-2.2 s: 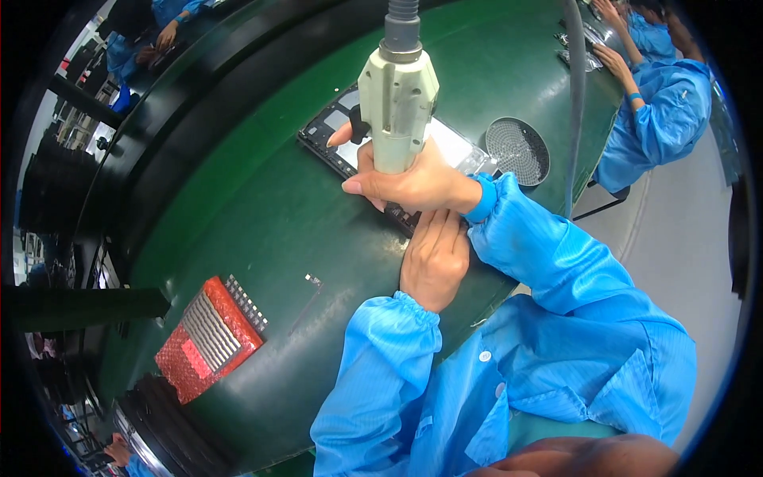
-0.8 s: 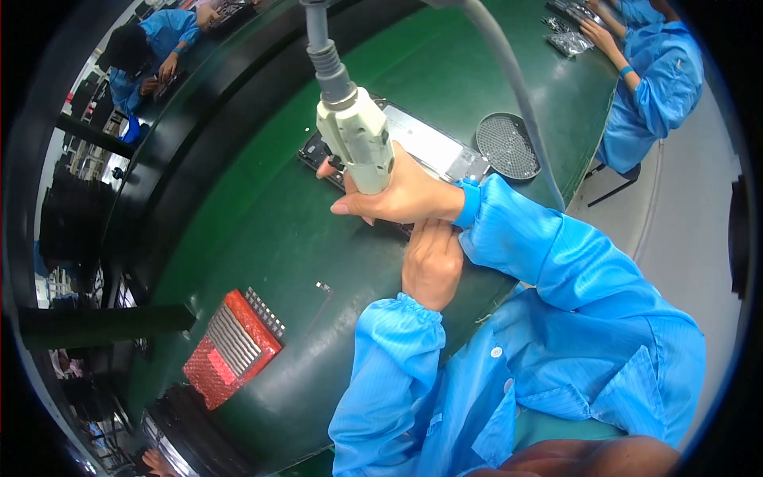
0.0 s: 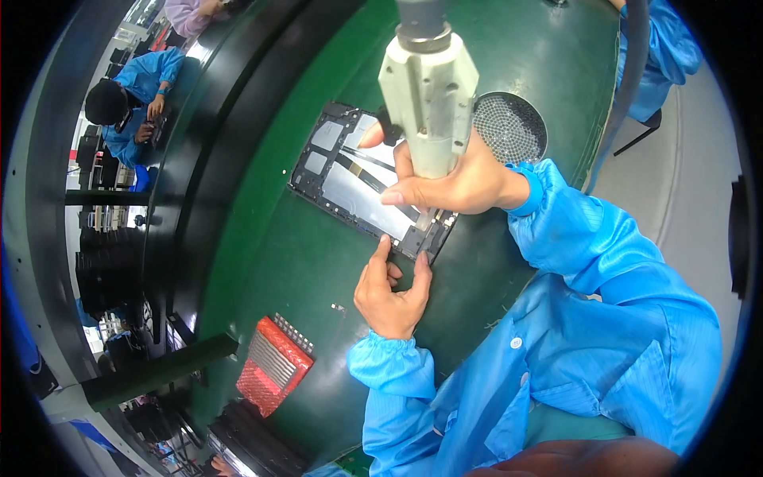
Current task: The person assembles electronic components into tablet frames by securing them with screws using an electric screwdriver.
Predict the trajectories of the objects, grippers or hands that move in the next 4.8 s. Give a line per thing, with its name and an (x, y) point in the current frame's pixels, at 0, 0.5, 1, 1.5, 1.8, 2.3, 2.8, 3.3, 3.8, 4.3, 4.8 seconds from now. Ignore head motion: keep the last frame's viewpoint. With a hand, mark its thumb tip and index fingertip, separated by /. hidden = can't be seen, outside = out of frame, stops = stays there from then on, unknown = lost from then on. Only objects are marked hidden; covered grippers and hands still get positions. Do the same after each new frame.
white electric screwdriver: (429, 101) (424, 116) (437, 106) (422, 113) (407, 148) (436, 102) (365, 172) (332, 186) (330, 209) (399, 144) (381, 178)
black tablet frame with silver plate: (373, 185) (372, 185) (368, 181) (364, 209) (364, 209) (364, 209) (364, 209) (364, 209) (364, 209) (252, 172) (216, 231)
left hand: (416, 258)/(384, 239) (375, 241)/(382, 251) (378, 245)/(385, 256) (463, 255)/(456, 254) (400, 214)/(390, 191) (459, 277)/(450, 261) (455, 251)/(446, 234) (449, 259)/(449, 235) (444, 266)/(443, 239) (286, 204)/(276, 191) unknown
right hand: (387, 199)/(365, 142) (405, 211)/(373, 153) (409, 198)/(375, 137) (401, 206)/(369, 142) (398, 217)/(370, 144) (482, 97)/(376, 132) (408, 145)/(314, 212) (322, 273)/(307, 242) (323, 280)/(303, 249) (381, 200)/(368, 167) (377, 215)/(364, 185)

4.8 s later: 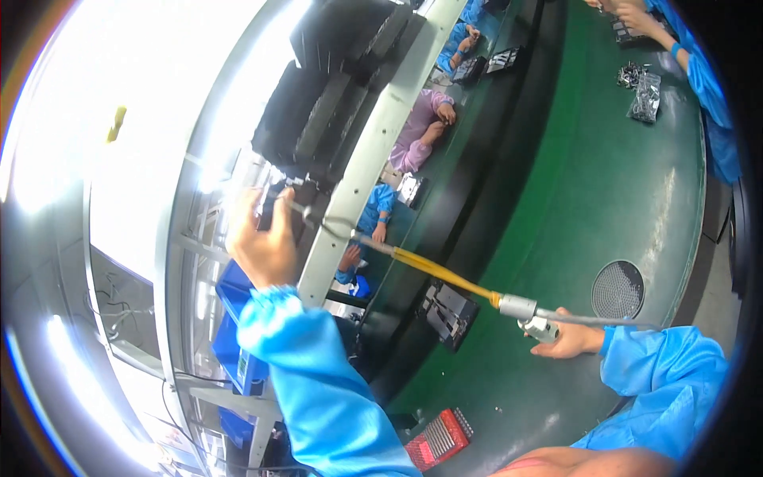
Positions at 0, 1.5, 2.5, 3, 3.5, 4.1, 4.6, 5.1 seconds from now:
white electric screwdriver: (540, 329) (570, 303) (566, 294) (568, 284) (563, 281) (571, 275) (575, 283) (574, 275)
black tablet frame with silver plate: hidden (222, 210) (549, 359) (546, 352) stops
thin flex cable strip: (498, 415) (498, 415) (498, 415) (505, 415) (511, 415) (488, 445) outside hidden
left hand: (288, 195)/(264, 189) (217, 296)/(193, 283) (547, 399)/(524, 387) (509, 401)/(500, 394) (513, 407)/(506, 403) (494, 445)/(485, 452) outside (450, 468)/(447, 470)
right hand: (534, 352)/(530, 333) (547, 321)/(547, 301) (567, 341)/(542, 305) (566, 331)/(540, 310) (559, 327)/(535, 302) (565, 322)/(543, 296) (571, 307)/(549, 282) (559, 319)/(545, 288)

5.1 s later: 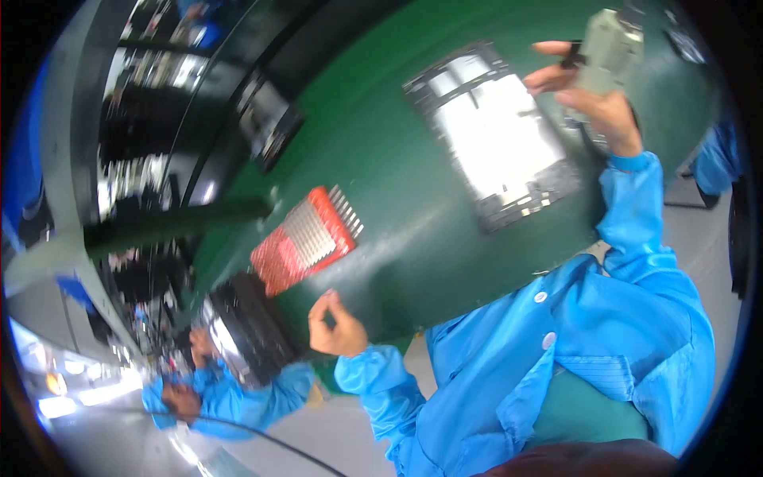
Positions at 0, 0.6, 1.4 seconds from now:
white electric screwdriver: (608, 57) (618, 38) (585, 37)
left hand: (331, 295)/(329, 298) (447, 153)/(440, 141) (414, 177)/(404, 169)
right hand: (562, 95)/(539, 46) (584, 57)/(581, 37) (562, 65)/(558, 38)

